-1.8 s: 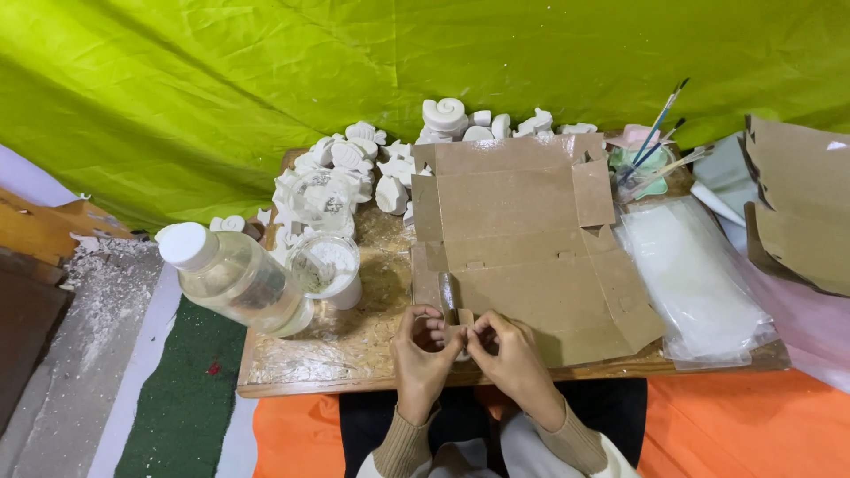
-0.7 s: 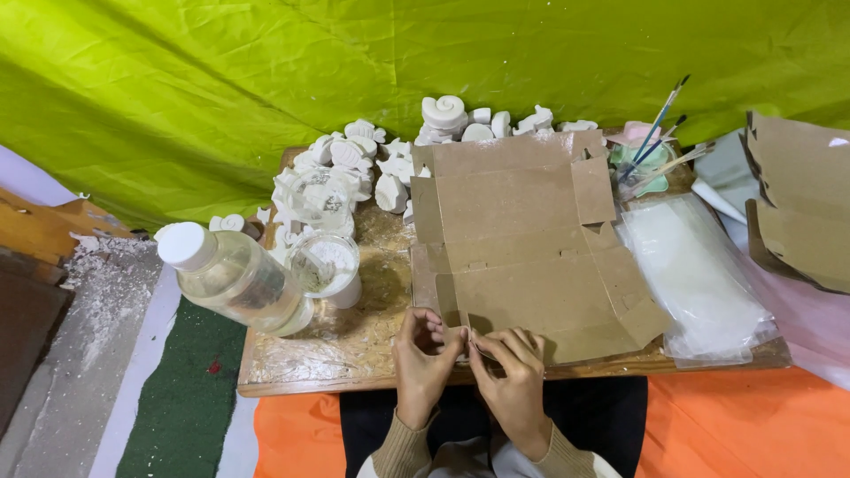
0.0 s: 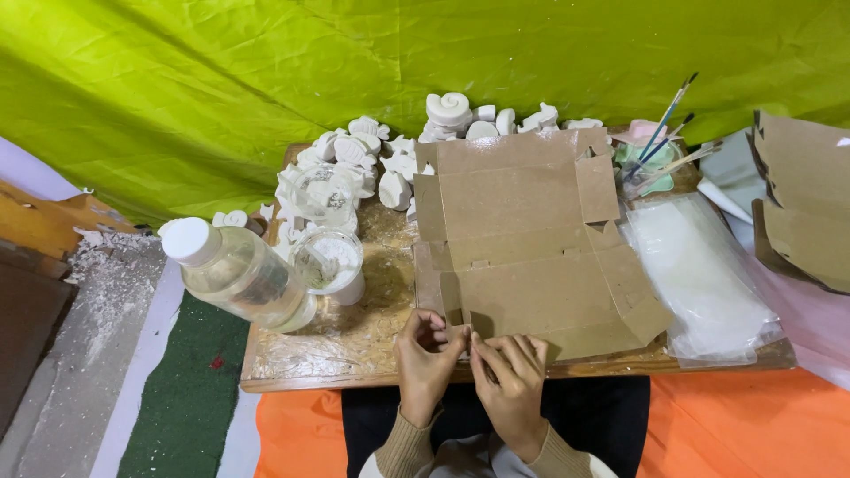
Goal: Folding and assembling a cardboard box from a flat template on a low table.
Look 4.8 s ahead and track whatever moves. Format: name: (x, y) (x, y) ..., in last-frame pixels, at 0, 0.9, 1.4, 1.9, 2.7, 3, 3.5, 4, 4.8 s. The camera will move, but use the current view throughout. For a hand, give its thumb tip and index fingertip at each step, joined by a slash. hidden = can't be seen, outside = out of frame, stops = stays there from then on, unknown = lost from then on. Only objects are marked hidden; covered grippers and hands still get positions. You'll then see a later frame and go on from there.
brown cardboard box template: (523, 246) (523, 246) (523, 245) (521, 246) (526, 249) (524, 248) (522, 248) (526, 254) (506, 246)
left hand: (470, 333)/(449, 331) (460, 332)/(450, 333) (463, 332)/(451, 322) (462, 333)/(455, 317) (459, 331)/(456, 328) (469, 329)/(451, 336) (460, 323)/(451, 329) (451, 327)/(450, 311) (428, 341)/(436, 309)
right hand: (472, 345)/(471, 340) (470, 350)/(469, 336) (471, 347)/(470, 323) (469, 350)/(459, 321) (470, 353)/(467, 349) (476, 360)/(468, 353) (491, 361)/(485, 354) (486, 361)/(475, 351) (543, 357)/(546, 348)

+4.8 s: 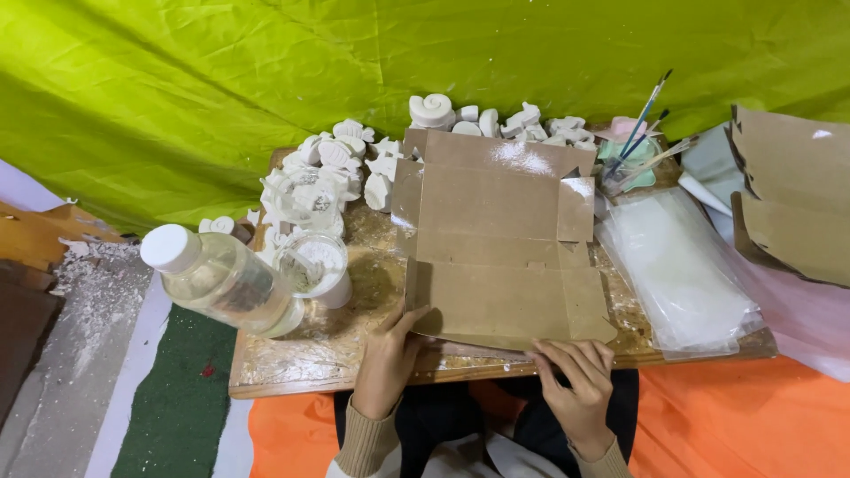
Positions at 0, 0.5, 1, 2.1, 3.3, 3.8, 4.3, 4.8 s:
left hand: (418, 342)/(425, 309) (429, 324)/(415, 309) (436, 311)/(413, 316) (402, 319)/(401, 316) (486, 411)/(476, 400) (475, 382)/(464, 390) (455, 389)/(448, 392) (450, 381)/(450, 388)
right hand: (531, 353)/(534, 345) (549, 332)/(560, 311) (543, 322)/(553, 301) (587, 348)/(596, 327) (524, 365)/(520, 354) (499, 346)/(501, 336) (488, 342)/(487, 322) (498, 357)/(496, 341)

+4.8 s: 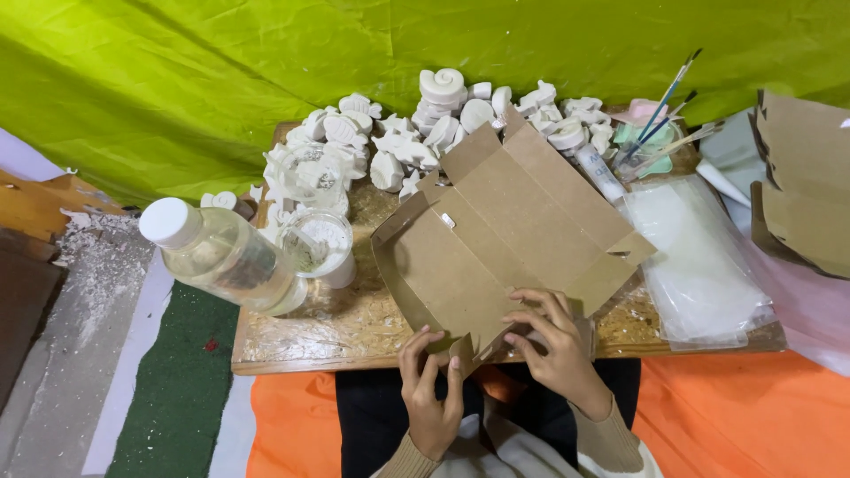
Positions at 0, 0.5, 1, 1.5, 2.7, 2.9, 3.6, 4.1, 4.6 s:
left hand: (456, 362)/(456, 369) (488, 349)/(480, 355) (494, 346)/(485, 350) (483, 367)/(488, 343) (495, 362)/(496, 341) (492, 366)/(497, 338) (506, 377)/(489, 367) (504, 377)/(494, 367) (497, 368)/(490, 365)
right hand: (506, 339)/(504, 323) (508, 370)/(509, 372) (506, 377)/(506, 376) (506, 373)/(509, 374) (503, 372)/(501, 366) (504, 372)/(503, 366) (508, 366)/(506, 363) (506, 370)/(506, 360) (508, 355)/(506, 357)

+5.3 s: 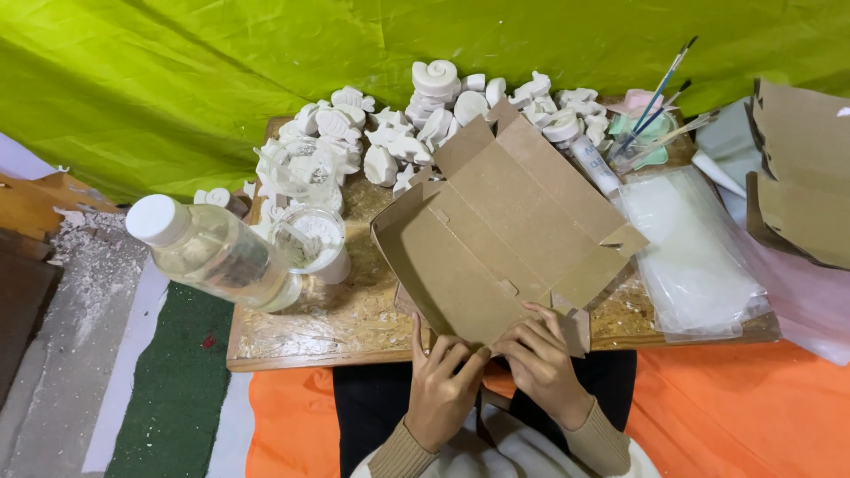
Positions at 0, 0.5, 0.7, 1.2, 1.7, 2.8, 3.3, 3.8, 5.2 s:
brown cardboard box template: (501, 230) (496, 231) (488, 236) (488, 253) (488, 259) (474, 281) (491, 277) (539, 241) (487, 241)
left hand: (484, 362)/(489, 348) (482, 358)/(481, 347) (449, 361)/(458, 353) (449, 378)/(426, 332) (453, 365)/(462, 330) (511, 395)/(519, 379) (395, 339)/(372, 324) (406, 208)/(410, 168) (439, 319)/(434, 314)
right hand: (500, 344)/(494, 353) (518, 338)/(521, 303) (518, 356)/(523, 325) (604, 300)/(624, 275) (585, 320)/(603, 290) (569, 306)/(569, 263) (586, 313)/(595, 275) (549, 339)/(605, 289) (546, 310)/(562, 304)

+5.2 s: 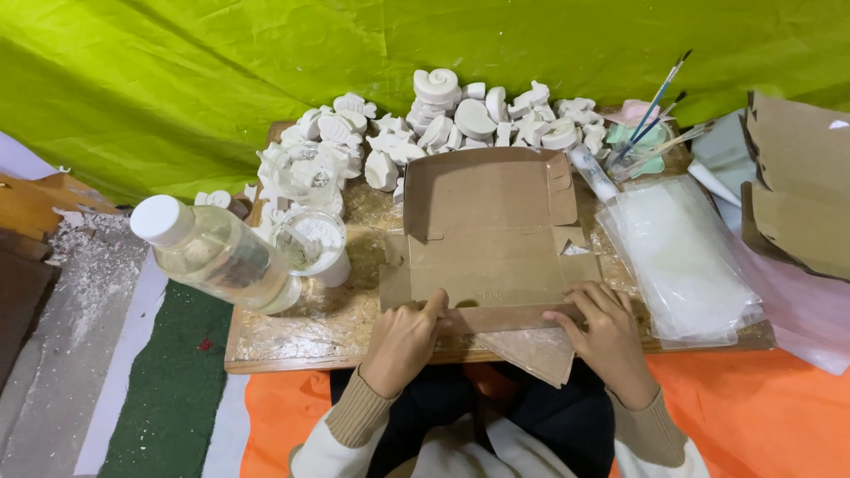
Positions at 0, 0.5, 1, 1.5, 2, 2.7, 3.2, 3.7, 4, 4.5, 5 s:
brown cardboard box template: (489, 244) (485, 242) (487, 244) (486, 242) (490, 248) (510, 307) (502, 273) (495, 262) stops
left hand: (441, 322)/(436, 316) (464, 328)/(477, 305) (483, 352)/(485, 312) (484, 357)/(487, 319) (414, 343)/(415, 332) (383, 405)/(432, 352) (401, 345)/(415, 330) (424, 299)/(385, 333) (431, 300)/(392, 289) (487, 351)/(499, 310) (506, 348)/(498, 308)
right hand: (547, 313)/(563, 307) (537, 307)/(546, 283) (534, 329)/(513, 326) (532, 344)/(512, 322) (546, 337)/(542, 337) (585, 386)/(569, 382) (581, 321)/(596, 307) (543, 284)/(606, 217) (540, 285)/(592, 227) (541, 328)/(507, 295) (523, 340)/(503, 305)

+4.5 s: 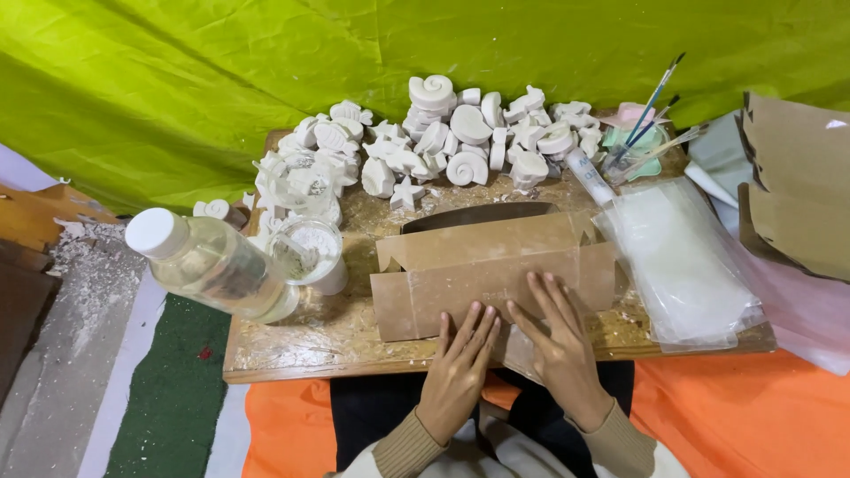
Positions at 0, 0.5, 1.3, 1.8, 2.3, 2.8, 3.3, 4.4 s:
brown cardboard box template: (489, 270) (488, 268) (488, 271) (489, 273) (494, 269) (499, 254) (496, 282) (492, 289)
left hand: (486, 358)/(497, 317) (504, 355)/(496, 315) (493, 363)/(487, 324) (474, 361)/(468, 333) (408, 333)/(368, 297) (394, 300)/(403, 284) (368, 324)/(387, 291) (469, 359)/(438, 311)
right hand: (540, 334)/(505, 302) (521, 347)/(501, 311) (532, 346)/(516, 315) (555, 352)/(542, 313) (591, 299)/(625, 268) (616, 286)/(617, 273) (639, 320)/(607, 285) (527, 350)/(538, 296)

